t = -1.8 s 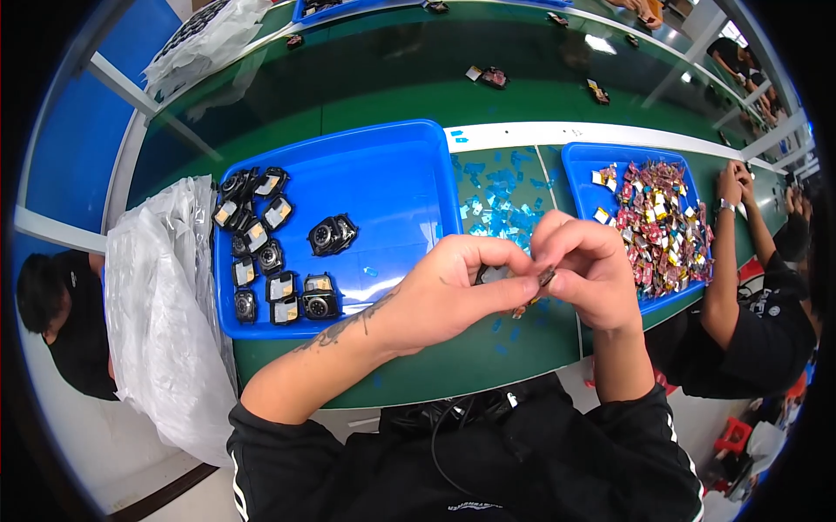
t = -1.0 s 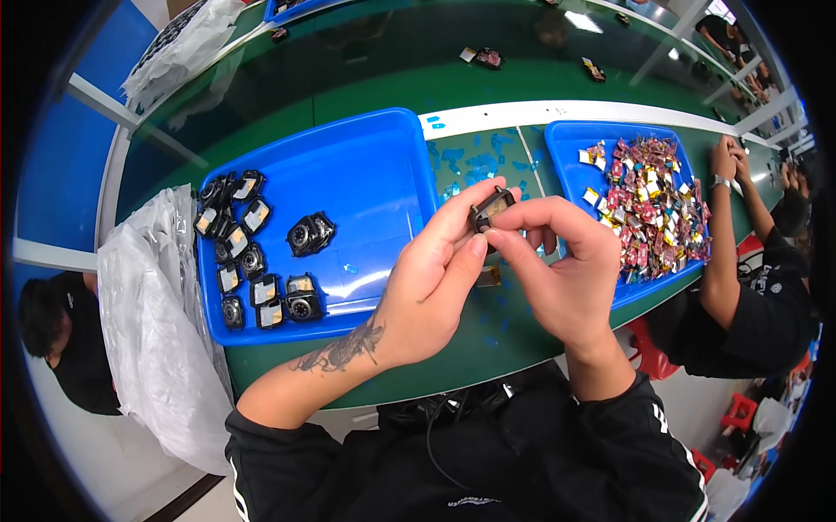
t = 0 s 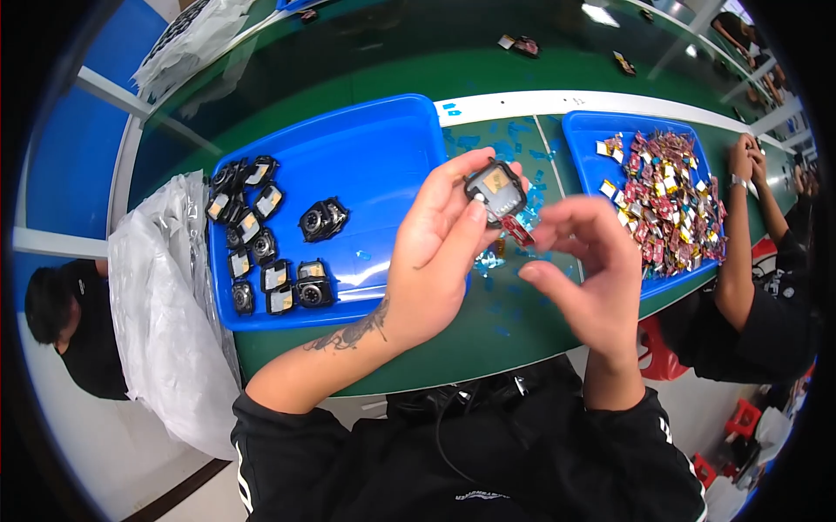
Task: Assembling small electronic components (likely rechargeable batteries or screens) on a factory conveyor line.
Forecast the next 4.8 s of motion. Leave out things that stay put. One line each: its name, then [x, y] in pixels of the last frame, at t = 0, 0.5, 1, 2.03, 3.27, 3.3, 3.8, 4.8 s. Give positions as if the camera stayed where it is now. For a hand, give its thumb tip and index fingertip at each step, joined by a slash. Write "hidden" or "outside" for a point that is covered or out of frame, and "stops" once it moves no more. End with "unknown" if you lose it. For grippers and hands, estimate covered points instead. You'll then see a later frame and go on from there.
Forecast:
black watch case: [496, 192] [508, 212] [518, 259] [503, 212] [522, 39] stops
red circuit board with battery: [516, 231] [527, 251] [526, 235] [505, 212] [515, 33] stops
black watch case: [317, 221] [317, 221] [317, 221] [317, 221] [317, 221] [317, 221] [505, 146] [485, 179]
red circuit board with battery: hidden hidden hidden hidden hidden hidden [607, 147] [535, 185]
left hand: [484, 203]/[490, 152] [497, 241]/[535, 209] [520, 253]/[530, 250] [500, 233]/[491, 151] [328, 222]/[316, 175] [326, 215]/[317, 170] [496, 147]/[498, 131] [507, 174]/[491, 124]
right hand: [529, 260]/[549, 210] [541, 247]/[543, 227] [548, 252]/[551, 225] [514, 229]/[545, 176] [542, 40]/[546, 28] [553, 43]/[557, 34] [620, 163]/[628, 157] [574, 183]/[575, 167]

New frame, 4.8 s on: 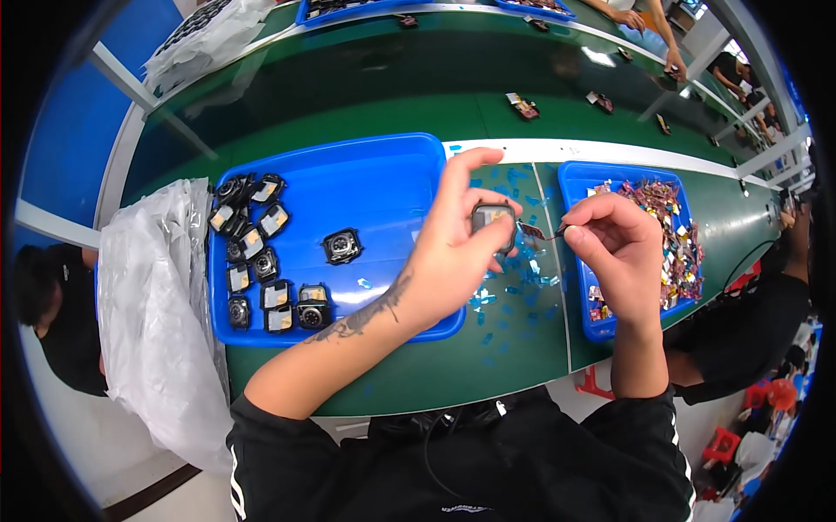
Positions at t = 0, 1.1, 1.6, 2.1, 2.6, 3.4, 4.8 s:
black watch case: [492, 226] [485, 251] [476, 216] [519, 222] [524, 226] [558, 230] [566, 252]
red circuit board with battery: [533, 232] [553, 238] [576, 241] [524, 257] [545, 276] [562, 264] [571, 286]
left hand: [509, 220]/[498, 173] [526, 257]/[525, 242] [477, 195]/[484, 175] [514, 225]/[519, 205] [508, 229]/[511, 203] [528, 258]/[536, 211] [526, 287]/[552, 257]
right hand: [567, 232]/[570, 218] [546, 230]/[542, 214] [578, 240]/[573, 228] [512, 261]/[510, 246] [537, 262]/[532, 242] [544, 254]/[549, 242] [570, 281]/[571, 271]

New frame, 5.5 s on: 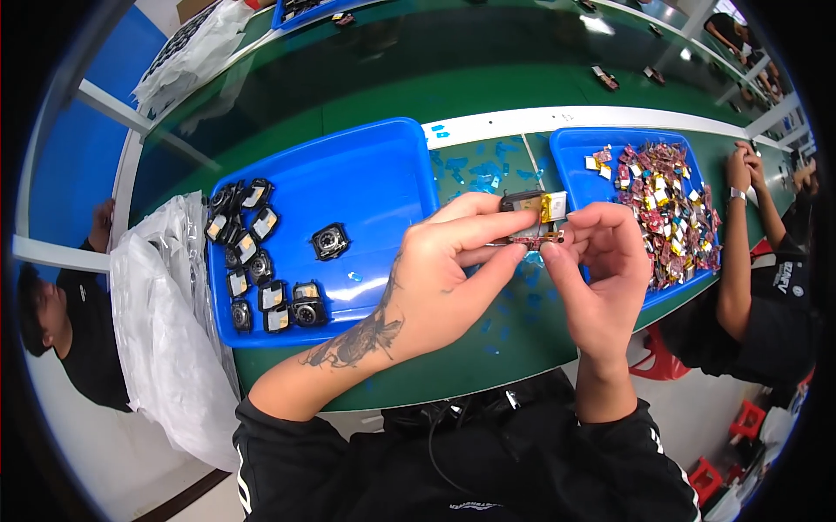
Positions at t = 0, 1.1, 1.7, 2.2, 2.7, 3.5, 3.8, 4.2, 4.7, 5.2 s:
black watch case: [525, 209] [511, 215] [480, 64] [524, 57] stops
red circuit board with battery: [539, 235] [524, 225] [474, 53] [523, 50] stops
black watch case: [330, 241] [330, 241] [342, 211] [354, 182] [461, 179] [492, 209] [492, 210] [505, 232] [501, 219] [501, 214]
red circuit board with battery: hidden hidden hidden hidden [615, 158] [550, 245] [542, 239] [545, 254] [534, 242] [545, 253]
left hand: [512, 254]/[529, 214] [509, 243]/[522, 213] [353, 238]/[335, 197] [347, 184]/[365, 164] [475, 176]/[480, 137] [519, 246]/[533, 221] [514, 242]/[524, 225] [511, 258]/[520, 246] [513, 252]/[518, 237] [532, 265]/[535, 246]
right hand: [544, 248]/[571, 219] [527, 242]/[557, 206] [505, 86]/[517, 63] [569, 85]/[578, 85] [616, 137]/[618, 136] [553, 194]/[531, 195] [559, 246]/[552, 226] [562, 253]/[562, 236] [547, 247]/[550, 231] [544, 242]/[559, 233]

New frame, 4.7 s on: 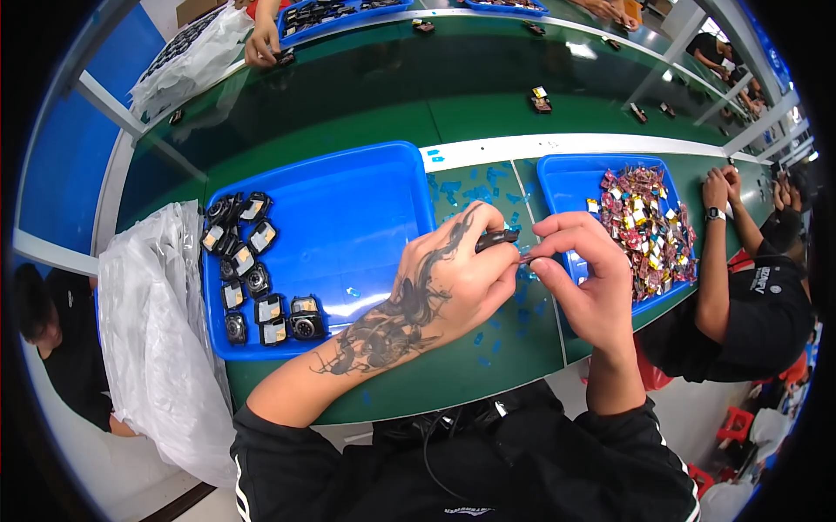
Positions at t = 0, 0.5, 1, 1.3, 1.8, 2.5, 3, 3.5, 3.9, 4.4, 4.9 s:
black watch case: [495, 239] [496, 235] [482, 233] [482, 227] [480, 215] [496, 230] [523, 215] [530, 222] [542, 244] [527, 219] [526, 227]
red circuit board with battery: [525, 260] [536, 269] [528, 259] [529, 254] [554, 270] [503, 281] [513, 269] [523, 274] [526, 286] [526, 263] [530, 269]
left hand: [506, 269]/[511, 255] [523, 280]/[526, 263] [514, 269]/[516, 253] [515, 259]/[512, 253] [483, 228]/[484, 207] [500, 235]/[503, 202] [504, 235]/[511, 206] [514, 246]/[521, 209] [513, 262]/[523, 222] [505, 243]/[506, 198] [503, 257]/[529, 229]
right hand: [537, 264]/[540, 249] [535, 260]/[548, 251] [538, 277]/[552, 269] [542, 257]/[534, 242] [562, 239]/[560, 227] [517, 264]/[519, 250] [528, 245]/[529, 228] [534, 246]/[540, 239] [536, 251]/[567, 246] [543, 255]/[568, 230] [543, 277]/[551, 266]

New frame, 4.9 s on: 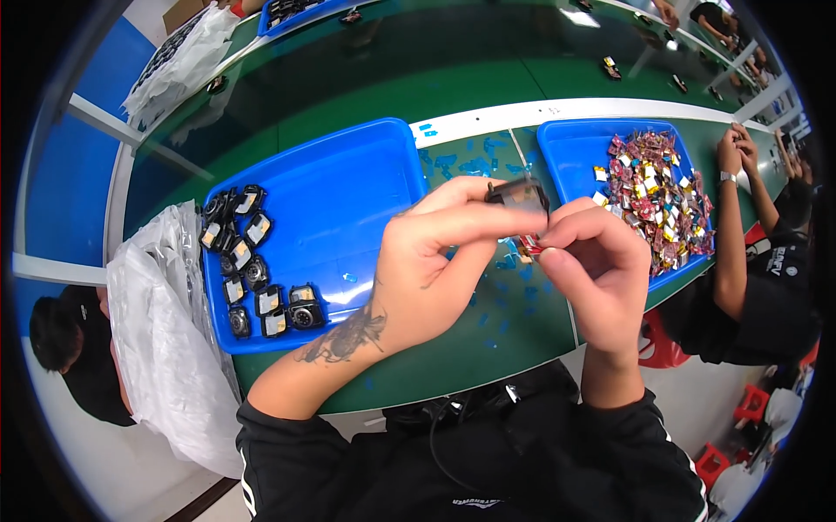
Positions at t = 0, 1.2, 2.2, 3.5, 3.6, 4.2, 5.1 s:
black watch case: [519, 198] [523, 195] [518, 201] [524, 59] stops
red circuit board with battery: [528, 245] [533, 227] [518, 233] [522, 64] stops
black watch case: [240, 253] [240, 253] [240, 253] [364, 193] [444, 189] [456, 174] [481, 198]
red circuit board with battery: hidden hidden hidden hidden hidden [618, 157] [520, 237]
left hand: [498, 233]/[524, 200] [512, 249]/[536, 193] [504, 238]/[521, 199] [357, 195]/[355, 187] [427, 185]/[427, 172] [490, 212]/[505, 185] [501, 243]/[506, 224]
right hand: [544, 253]/[552, 240] [540, 229]/[559, 201] [524, 222]/[554, 179] [622, 165]/[619, 158] [621, 188]/[616, 176] [633, 178]/[623, 167] [529, 236]/[531, 231]

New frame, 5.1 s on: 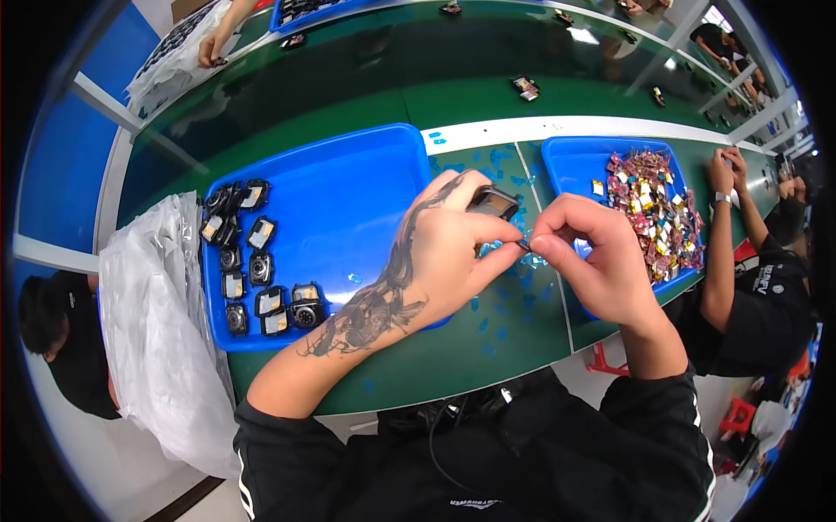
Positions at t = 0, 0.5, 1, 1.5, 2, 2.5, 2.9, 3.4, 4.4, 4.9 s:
black watch case: [494, 206] [471, 189] [495, 190] [511, 187] [517, 191] [527, 198] [520, 188] [530, 234] [520, 226] [489, 216]
red circuit board with battery: [525, 245] [513, 221] [504, 228] [508, 236] [511, 243] [517, 245] [518, 238] [534, 246] [522, 223] [500, 212]
left hand: [507, 250]/[512, 233] [501, 236]/[501, 219] [490, 211]/[501, 153] [498, 218]/[505, 170] [503, 226]/[512, 175] [498, 218]/[507, 178] [488, 220]/[515, 184] [513, 259]/[525, 241] [514, 248]/[523, 196] [503, 230]/[484, 158]
right hand: [534, 244]/[537, 240] [538, 218]/[534, 205] [527, 222]/[524, 206] [518, 213]/[521, 200] [520, 213]/[522, 205] [521, 214]/[546, 192] [539, 226]/[538, 210] [552, 249]/[550, 234] [528, 237]/[551, 200] [518, 230]/[527, 180]

